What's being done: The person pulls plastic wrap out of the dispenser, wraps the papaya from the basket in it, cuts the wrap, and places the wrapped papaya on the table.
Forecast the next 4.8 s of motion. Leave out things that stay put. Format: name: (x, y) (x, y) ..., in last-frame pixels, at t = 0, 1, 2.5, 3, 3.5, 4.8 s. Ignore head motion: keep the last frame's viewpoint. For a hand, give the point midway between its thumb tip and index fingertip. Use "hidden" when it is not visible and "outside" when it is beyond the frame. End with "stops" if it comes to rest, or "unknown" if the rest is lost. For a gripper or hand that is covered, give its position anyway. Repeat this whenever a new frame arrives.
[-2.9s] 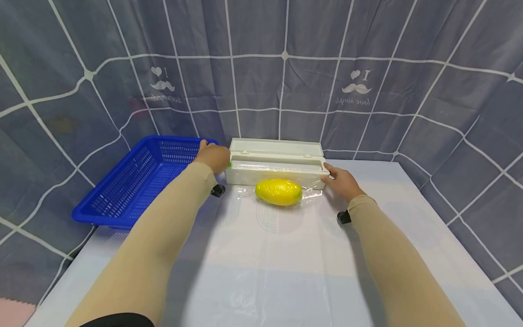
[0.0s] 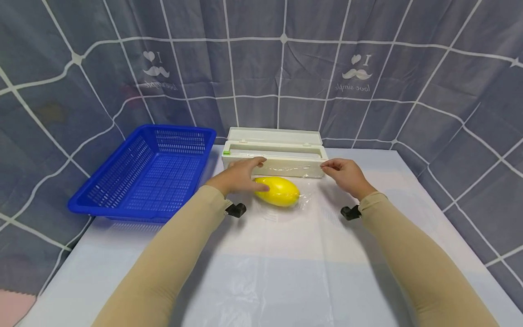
left hand: (262, 172) (262, 182) stops
right hand: (319, 167) (298, 170) (291, 181) (293, 187) stops

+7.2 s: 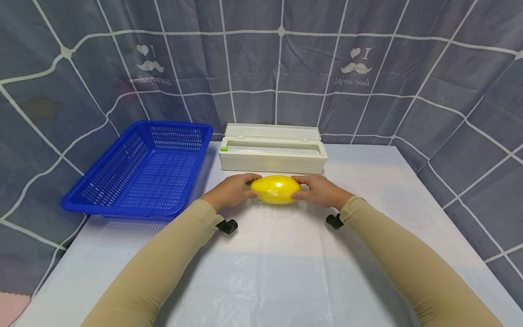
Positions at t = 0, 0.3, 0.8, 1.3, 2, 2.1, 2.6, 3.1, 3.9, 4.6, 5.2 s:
left hand: (258, 187) (258, 188) (258, 188) (261, 179) (267, 186) (268, 187) (270, 189) (271, 213) (274, 216) (274, 213) (275, 205)
right hand: (288, 187) (288, 185) (288, 189) (288, 193) (282, 195) (283, 194) stops

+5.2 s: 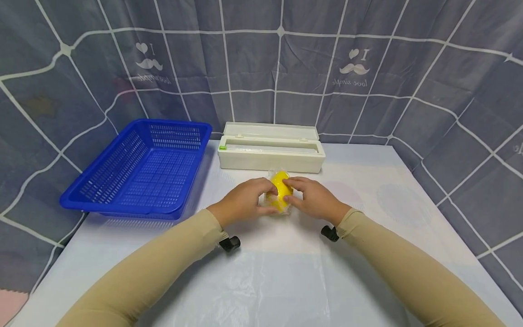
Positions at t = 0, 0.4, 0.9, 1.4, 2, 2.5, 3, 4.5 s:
left hand: (274, 204) (274, 204) (274, 198) (276, 199) (271, 192) (275, 192) stops
right hand: (281, 190) (283, 189) (278, 207) (279, 197) (278, 193) (279, 192) (282, 183) (283, 184)

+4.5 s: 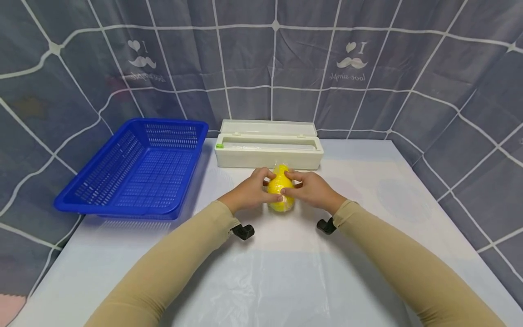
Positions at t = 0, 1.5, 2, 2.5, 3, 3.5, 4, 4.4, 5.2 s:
left hand: (276, 188) (274, 191) (274, 190) (267, 188) (264, 187) (264, 187) (266, 193) (261, 205) (267, 215)
right hand: (281, 182) (278, 184) (278, 183) (279, 183) (286, 188) (290, 186) (283, 192) (278, 183) (270, 180)

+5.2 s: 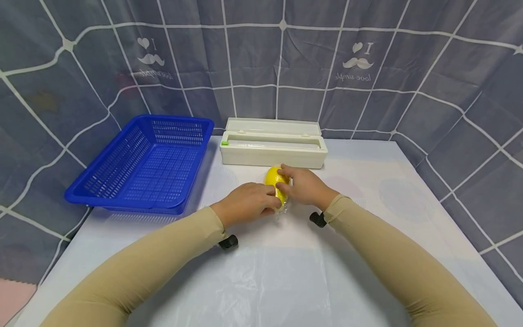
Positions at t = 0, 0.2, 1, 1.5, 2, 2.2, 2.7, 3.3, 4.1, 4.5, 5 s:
left hand: (271, 213) (273, 215) (268, 195) (269, 191) (271, 183) (270, 180) (276, 181) (278, 177) (276, 177) (274, 181) (271, 179)

